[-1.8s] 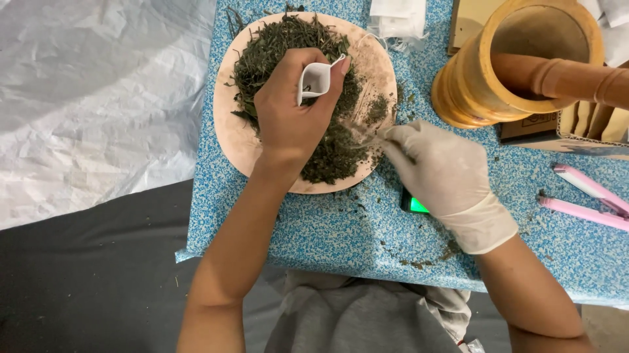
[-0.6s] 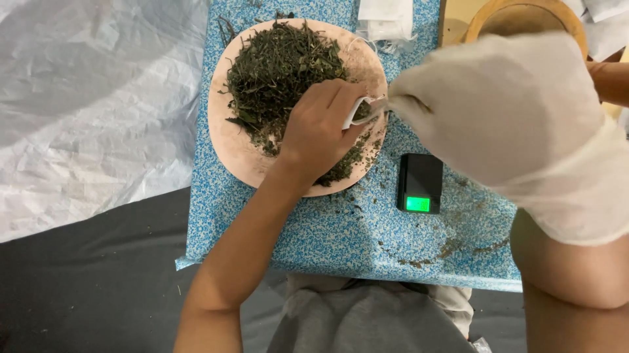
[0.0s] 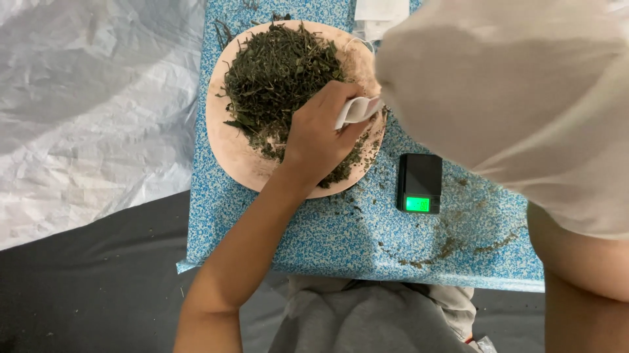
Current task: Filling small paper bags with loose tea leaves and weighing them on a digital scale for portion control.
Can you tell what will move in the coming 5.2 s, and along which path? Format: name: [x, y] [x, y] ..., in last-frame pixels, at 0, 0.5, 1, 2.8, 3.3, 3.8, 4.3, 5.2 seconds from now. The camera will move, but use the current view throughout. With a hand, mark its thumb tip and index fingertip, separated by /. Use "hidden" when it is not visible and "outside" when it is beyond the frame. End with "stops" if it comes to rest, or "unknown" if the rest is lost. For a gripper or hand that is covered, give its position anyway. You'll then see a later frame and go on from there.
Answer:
white paper tea bag: [354, 111] [308, 83] [308, 84] [293, 85] [328, 116] [425, 144] [457, 149] [439, 163]
clear plastic spoon: [372, 106] [367, 133] [352, 144] [381, 90] [342, 111] stops
left hand: [374, 115]/[362, 99] [329, 77]/[317, 68] [331, 79]/[319, 71] [317, 58]/[307, 51] [322, 96]/[351, 58] [395, 124]/[418, 70] [434, 147]/[430, 146] [428, 138]/[433, 125]
right hand: [418, 44]/[459, 94] [396, 130]/[400, 136] [369, 137]/[359, 132] [472, 82]/[457, 98] [364, 132]/[368, 94] [440, 147]/[439, 140] [468, 154]/[471, 163] [479, 151]/[467, 165]

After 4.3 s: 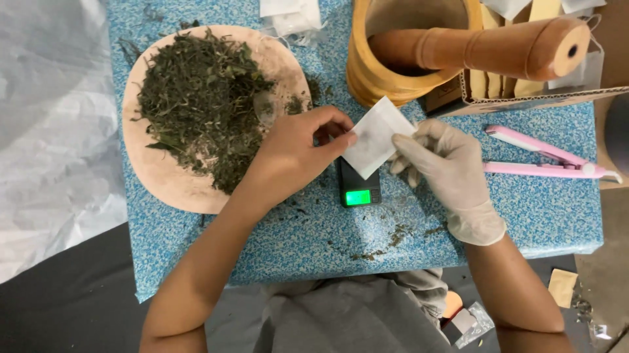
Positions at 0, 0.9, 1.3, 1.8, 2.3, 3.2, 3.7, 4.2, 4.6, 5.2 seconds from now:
white paper tea bag: [376, 137] [362, 154] [362, 154] [362, 154] [363, 136] [333, 135] [269, 126] [190, 75] [186, 82] [269, 118]
left hand: [354, 139]/[354, 137] [344, 131]/[348, 116] [349, 132]/[352, 113] [350, 132]/[354, 116] [353, 145]/[364, 128] [341, 144]/[342, 125] [304, 126]/[306, 106] [222, 72]/[201, 38] [218, 78]/[212, 75] [300, 128]/[297, 120]
right hand: [396, 138]/[400, 147] [410, 132]/[403, 147] [405, 135]/[401, 154] [400, 136]/[398, 148] [384, 142]/[383, 130] [339, 140]/[349, 135] [267, 145]/[274, 121] [272, 189]/[269, 158] [271, 152]/[279, 164] [278, 90]/[281, 80]

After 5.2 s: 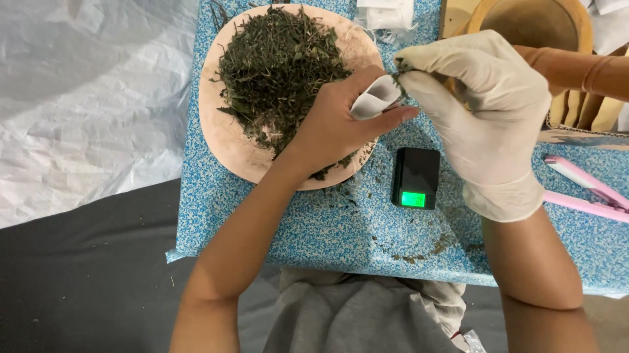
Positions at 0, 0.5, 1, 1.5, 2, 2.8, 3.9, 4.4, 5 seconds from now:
white paper tea bag: [375, 98] [370, 98] [371, 93] [435, 122] [440, 157] [440, 157] hidden hidden hidden
left hand: [409, 113]/[396, 107] [406, 115]/[410, 72] [403, 114]/[406, 88] [417, 137]/[425, 120] [424, 139]/[429, 121] [420, 120]/[429, 107] [416, 110]/[425, 93] [340, 49]/[323, 86] [332, 45]/[342, 33]
right hand: [403, 71]/[411, 61] [390, 74]/[392, 57] [402, 77]/[389, 58] [467, 102]/[466, 97] [470, 148]/[471, 135] [468, 144]/[465, 135] unknown

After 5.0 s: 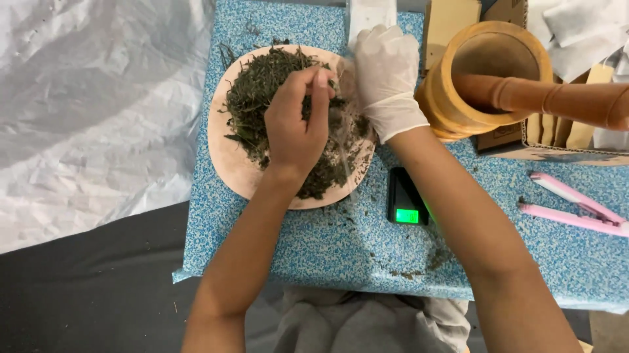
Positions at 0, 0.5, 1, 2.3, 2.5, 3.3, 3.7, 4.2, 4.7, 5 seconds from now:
white paper tea bag: [371, 20] [385, 135] [405, 145] [388, 164] [388, 166] [306, 99] [298, 94] [301, 94] [306, 88] [353, 118]
clear plastic spoon: [340, 135] [340, 135] [340, 135] [340, 135] [340, 135] [334, 133] [359, 134] [339, 171] [345, 158] [401, 143]
left hand: [322, 83]/[331, 72] [389, 134]/[397, 118] [394, 151]/[391, 142] [398, 174]/[403, 162] [405, 177]/[404, 155] [331, 87]/[315, 88] [322, 83]/[306, 81] [325, 83]/[307, 83] [332, 86]/[320, 84] [377, 113]/[362, 102]
right hand: [378, 49]/[374, 51] [409, 128]/[409, 104] [421, 150]/[433, 130] [405, 178]/[401, 164] [403, 187]/[404, 165] [340, 143]/[360, 151] [384, 128]/[397, 142] [357, 157]/[364, 169] [374, 165]/[368, 152] [437, 147]/[428, 129]

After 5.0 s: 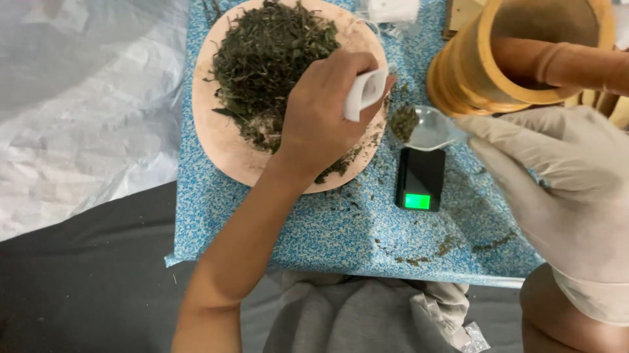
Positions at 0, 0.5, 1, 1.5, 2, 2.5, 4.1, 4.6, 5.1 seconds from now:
white paper tea bag: [366, 93] [391, 115] [387, 114] [323, 58] [330, 63] [329, 59] [351, 78] [312, 66] [430, 152]
clear plastic spoon: [425, 128] [422, 115] [406, 107] [392, 121] [331, 147] [367, 143] [422, 64] [341, 102] [341, 102]
left hand: [395, 89]/[377, 74] [404, 110]/[398, 92] [399, 112]/[396, 90] [351, 54]/[326, 38] [356, 55]/[333, 44] [353, 49]/[336, 46] [378, 73]/[361, 59] [310, 37]/[352, 14] [409, 126]/[443, 72]
right hand: [468, 134]/[458, 111] [452, 109]/[453, 99] [473, 106]/[475, 128] [422, 99]/[422, 121] [342, 138]/[354, 141] [389, 142]/[384, 127] [482, 36]/[509, 87] [364, 124]/[375, 95] [447, 146]/[448, 152]

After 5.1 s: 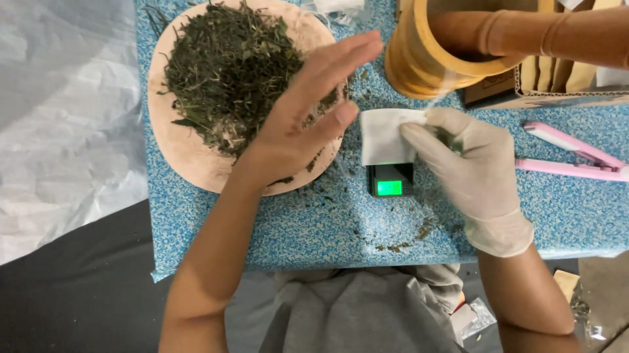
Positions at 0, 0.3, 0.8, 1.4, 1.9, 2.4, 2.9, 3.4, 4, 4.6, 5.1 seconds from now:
white paper tea bag: [390, 136] [397, 135] [397, 135] [397, 135] [396, 137] [374, 100] [218, 53] [213, 58] [206, 64] [204, 62] [213, 63]
clear plastic spoon: [300, 97] [300, 97] [300, 97] [300, 97] [300, 97] [300, 97] [300, 97] [323, 112] [306, 140] [295, 147] [292, 151]
left hand: [351, 114]/[373, 54] [355, 106]/[383, 69] [370, 105]/[384, 80] [371, 105]/[387, 88] [371, 105]/[385, 85] [363, 108]/[368, 82] [249, 44]/[227, 11] unknown
right hand: [405, 128]/[406, 135] [417, 132]/[423, 112] [436, 124]/[435, 111] [431, 124]/[431, 113] [411, 133]/[414, 131] [398, 100]/[401, 94] [302, 120]/[333, 108] [354, 101]/[368, 124] [342, 124]/[344, 145] [316, 135]/[314, 128] [305, 129]/[317, 136]

